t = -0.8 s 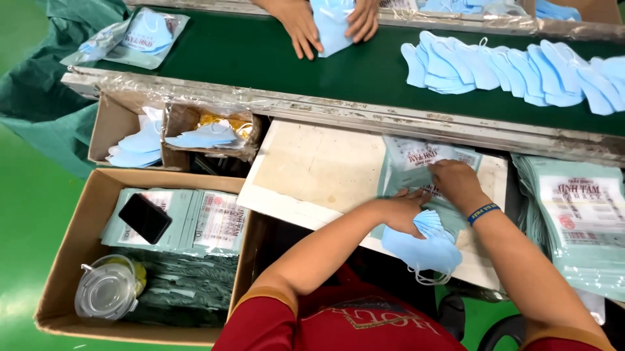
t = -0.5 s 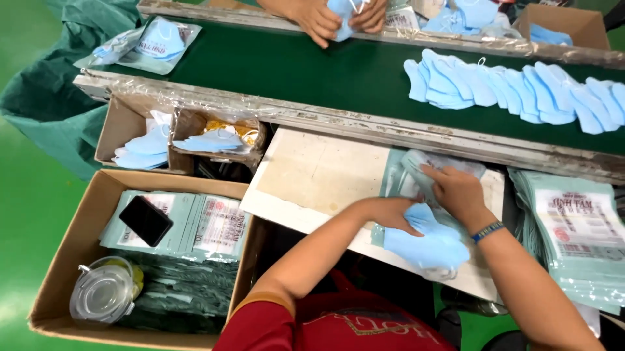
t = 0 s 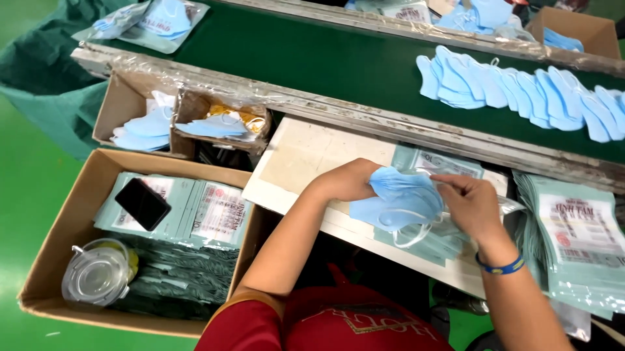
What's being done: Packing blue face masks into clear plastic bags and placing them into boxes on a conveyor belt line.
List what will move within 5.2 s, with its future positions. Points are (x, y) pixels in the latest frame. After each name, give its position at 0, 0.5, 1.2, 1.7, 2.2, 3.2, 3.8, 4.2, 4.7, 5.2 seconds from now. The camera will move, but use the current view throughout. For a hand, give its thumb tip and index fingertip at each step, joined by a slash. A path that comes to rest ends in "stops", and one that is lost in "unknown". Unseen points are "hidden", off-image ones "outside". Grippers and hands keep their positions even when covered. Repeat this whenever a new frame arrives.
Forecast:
stack of blue face masks: (398, 199) (410, 170) (414, 250) (410, 242) (403, 226) (191, 15) stops
printed clear plastic bag: (464, 213) (455, 171) (401, 244) (412, 238) (406, 221) (188, 21) stops
stack of blue face masks: (459, 79) (459, 79) (459, 79) (459, 79) (459, 79) (459, 42) (312, 165) (322, 185) (363, 161) (395, 197)
left hand: (385, 196)/(396, 184) (401, 186)/(407, 179) (397, 245)/(396, 242) (406, 229)/(404, 218) (369, 189)/(374, 186) (424, 86)/(413, 57) (326, 193)/(320, 164) (326, 198)/(326, 171) (331, 221)/(336, 166) (362, 227)/(377, 196)
right hand: (441, 189)/(435, 179) (407, 202)/(419, 170) (403, 253)/(402, 223) (423, 226)/(419, 221) (463, 195)/(455, 191) (449, 95)/(458, 78) (328, 195)/(339, 159) (341, 200)/(354, 176) (347, 216)/(345, 203) (428, 213)/(430, 206)

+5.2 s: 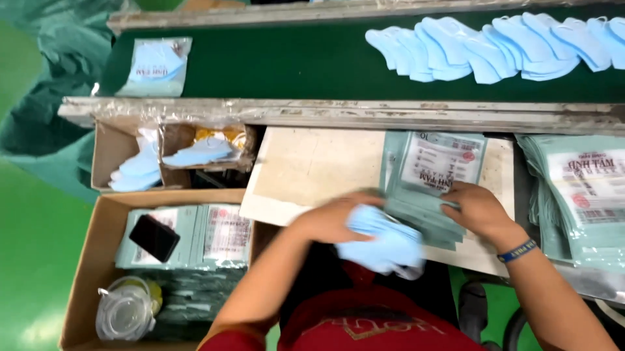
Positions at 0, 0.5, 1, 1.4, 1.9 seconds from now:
stack of blue face masks: (383, 242) (428, 244) (403, 174) (408, 212) (405, 264)
printed clear plastic bag: (437, 175) (456, 171) (460, 185) (413, 218) (408, 257)
left hand: (372, 242)/(384, 205) (424, 242)/(423, 227) (395, 183)/(394, 176) (394, 220)/(406, 226) (394, 240)/(390, 221)
right hand: (444, 210)/(445, 201) (445, 183)/(433, 173) (398, 199)/(403, 167) (386, 261)/(379, 227) (419, 238)/(416, 232)

